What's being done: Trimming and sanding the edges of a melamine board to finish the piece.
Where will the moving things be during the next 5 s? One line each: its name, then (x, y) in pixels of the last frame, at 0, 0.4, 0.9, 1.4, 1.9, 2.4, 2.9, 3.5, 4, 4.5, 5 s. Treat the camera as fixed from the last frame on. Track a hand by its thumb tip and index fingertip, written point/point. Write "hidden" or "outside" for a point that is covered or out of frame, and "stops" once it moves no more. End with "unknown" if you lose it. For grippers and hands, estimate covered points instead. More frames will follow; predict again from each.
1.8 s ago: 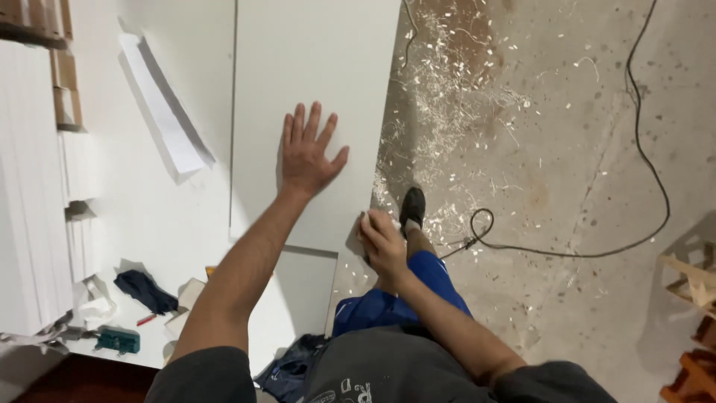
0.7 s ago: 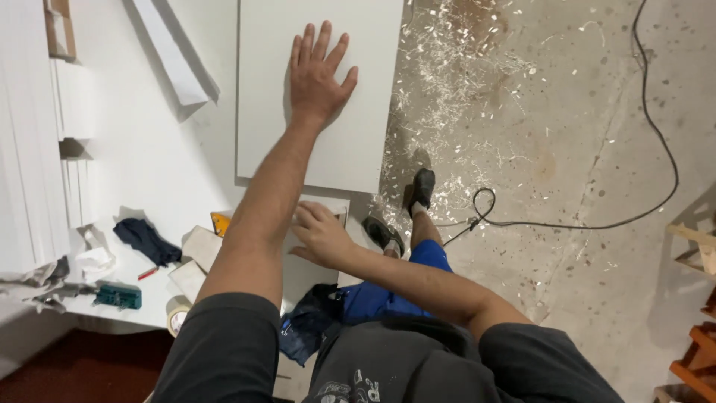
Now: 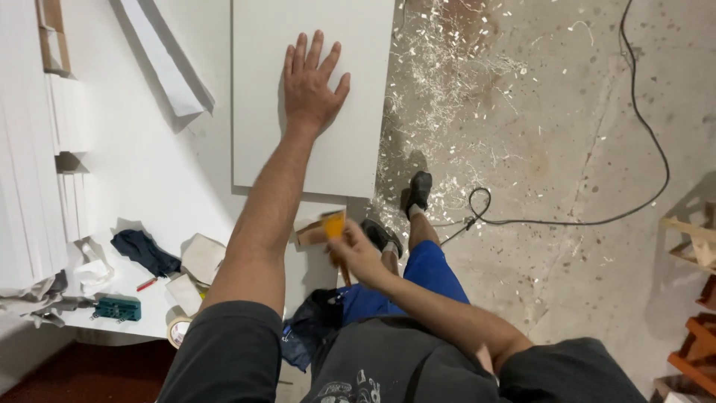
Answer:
yellow scraper: (336, 235) (354, 223) (361, 217) (374, 152) (389, 31) outside (443, 59) (369, 227) (297, 267) stops
sanding block: (312, 233) (312, 233) (312, 233) (312, 233) (312, 233) (312, 233) (312, 233) (312, 233) (332, 213) (383, 202) (384, 192)
left hand: (348, 75)/(340, 44) (348, 76)/(340, 46) (348, 76)/(341, 46) (350, 74)/(342, 44) (348, 75)/(342, 45) (345, 78)/(341, 49) (342, 69)/(342, 55) (295, 139)/(297, 140) (223, 239)/(228, 257) (298, 139)/(291, 130) (348, 78)/(320, 43)
right hand: (331, 238)/(327, 235) (355, 216)/(348, 215) (363, 209)/(356, 211) (374, 138)/(368, 140) (395, 8)/(387, 16) outside (444, 58)/(437, 57) (362, 238)/(358, 204) (301, 251)/(288, 236) (386, 197)/(385, 181) (376, 200)/(381, 185)

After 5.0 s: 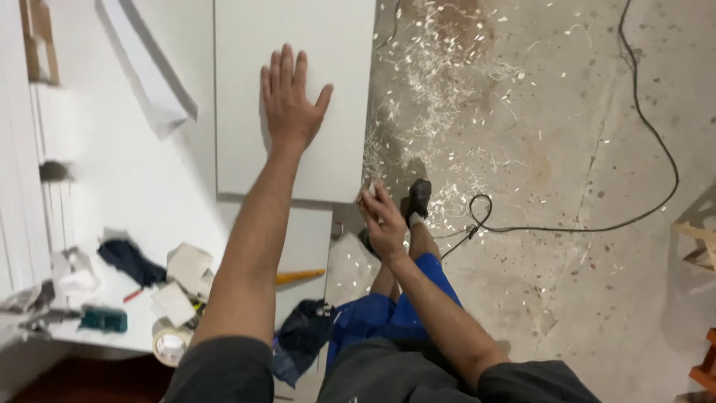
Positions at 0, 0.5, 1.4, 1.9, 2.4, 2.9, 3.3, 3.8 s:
sanding block: (370, 196) (368, 187) (370, 96) (372, 78) (363, 132) (368, 86) (374, 24) outside
left hand: (329, 80)/(299, 46) (328, 82)/(298, 48) (333, 85)/(306, 48) (334, 89)/(309, 51) (337, 91)/(311, 53) (336, 93)/(315, 52) stops
right hand: (362, 203)/(367, 188) (361, 193)/(363, 178) (364, 118)/(363, 101) (367, 79)/(364, 69) (354, 125)/(355, 114) (361, 82)/(364, 62) (368, 24)/(372, 3) outside

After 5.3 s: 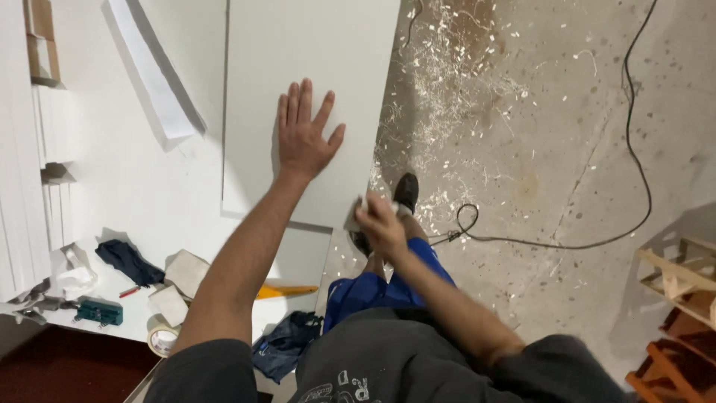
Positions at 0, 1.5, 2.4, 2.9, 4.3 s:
sanding block: (364, 209) (398, 7) (374, 93) (340, 267) (302, 269)
left hand: (342, 124)/(332, 91) (346, 131)/(336, 97) (340, 130)/(333, 100) (338, 123)/(332, 94) (318, 116)/(302, 95)
right hand: (361, 209)/(358, 204) (398, 6)/outside (365, 104)/(363, 87) (333, 275)/(327, 272) (360, 26)/(403, 10)

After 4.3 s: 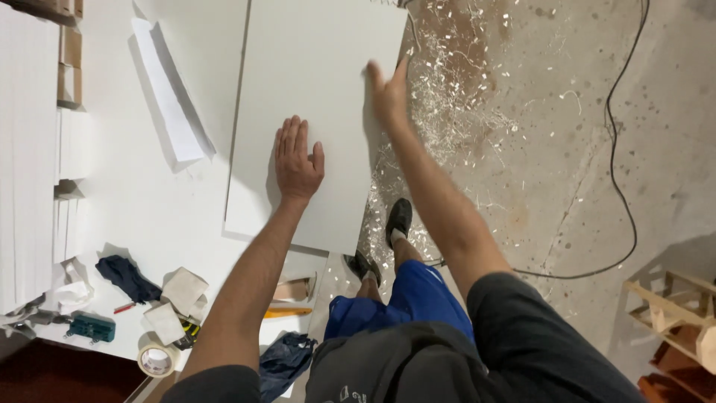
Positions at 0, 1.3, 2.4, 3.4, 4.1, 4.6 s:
sanding block: (292, 290) (292, 290) (292, 290) (302, 276) (403, 201) (405, 80)
left hand: (319, 143)/(305, 123) (322, 139)/(308, 120) (324, 144)/(309, 123) (325, 141)/(310, 120) (330, 142)/(314, 121) (335, 148)/(325, 120)
right hand: (361, 63)/(401, 50) (364, 221)/(363, 218) (412, 5)/(402, 21) (294, 297)/(278, 284) (412, 198)/(411, 179) (391, 93)/(404, 75)

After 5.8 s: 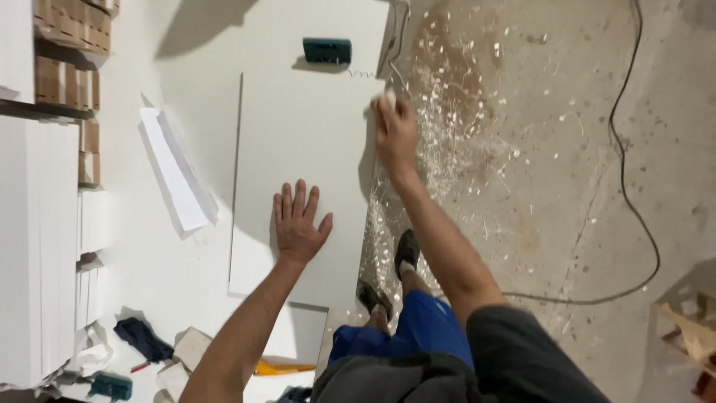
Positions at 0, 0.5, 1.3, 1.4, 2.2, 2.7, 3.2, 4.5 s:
sanding block: (387, 103) (389, 66) (360, 300) (362, 290) (358, 287) (369, 321) (383, 167) (304, 343)
right hand: (377, 98)/(374, 89) (386, 72)/(384, 66) (358, 302)/(357, 295) (358, 303)/(356, 297) (353, 299)/(347, 292) (361, 327)/(364, 313) (375, 175)/(380, 160) (300, 360)/(286, 349)

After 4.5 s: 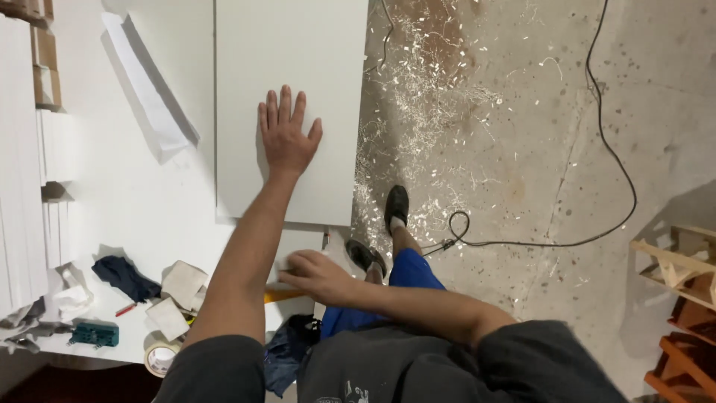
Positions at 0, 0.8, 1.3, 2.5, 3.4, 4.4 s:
white melamine board: (289, 107) (289, 107) (289, 107) (289, 107) (292, 100) (129, 159)
left hand: (318, 118)/(302, 93) (319, 124)/(305, 97) (319, 123)/(305, 99) (376, 253)/(374, 234) (349, 196)/(345, 209) (187, 309)/(187, 307)
right hand: (295, 282)/(279, 273) (343, 36)/(373, 6) outside (394, 267)/(376, 246) outside/(364, 1) (160, 16)/(166, 19)

